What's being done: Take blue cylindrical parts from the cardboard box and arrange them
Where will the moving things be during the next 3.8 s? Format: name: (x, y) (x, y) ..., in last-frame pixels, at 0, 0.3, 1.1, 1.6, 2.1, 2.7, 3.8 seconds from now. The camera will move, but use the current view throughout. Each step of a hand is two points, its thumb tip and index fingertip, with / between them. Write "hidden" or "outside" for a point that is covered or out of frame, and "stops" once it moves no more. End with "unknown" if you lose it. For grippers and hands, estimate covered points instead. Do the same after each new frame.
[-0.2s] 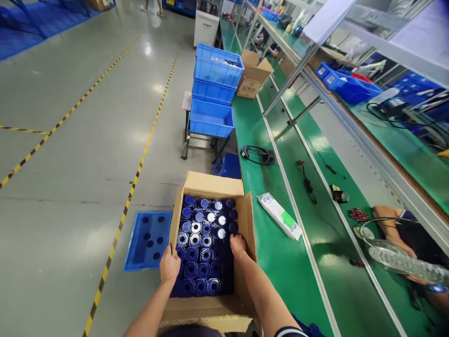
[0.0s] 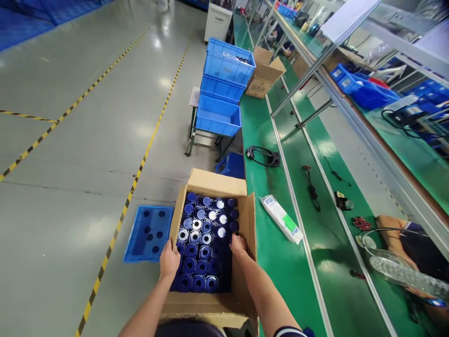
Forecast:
right hand: (230, 243)/(233, 240) (231, 244)/(233, 240) (231, 230)/(234, 225) (229, 224)/(234, 223) (232, 226)/(235, 219) (232, 219)/(232, 211) (230, 219)/(231, 211)

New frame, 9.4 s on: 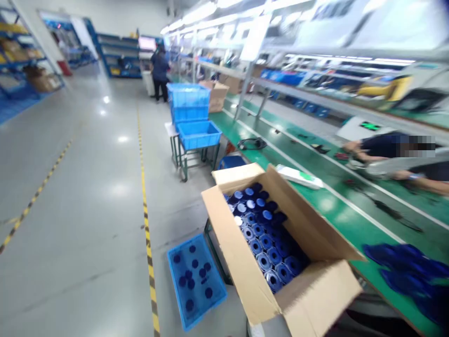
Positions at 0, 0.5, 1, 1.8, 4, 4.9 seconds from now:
round blue cap: hidden hidden hidden (232, 206) (222, 198) (218, 201)

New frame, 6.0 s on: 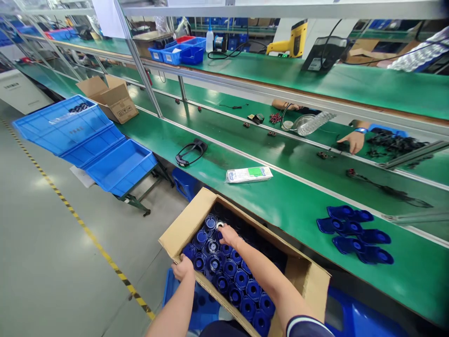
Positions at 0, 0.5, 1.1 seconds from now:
right hand: (222, 243)/(220, 231) (206, 229)/(208, 220) (204, 226)/(208, 221)

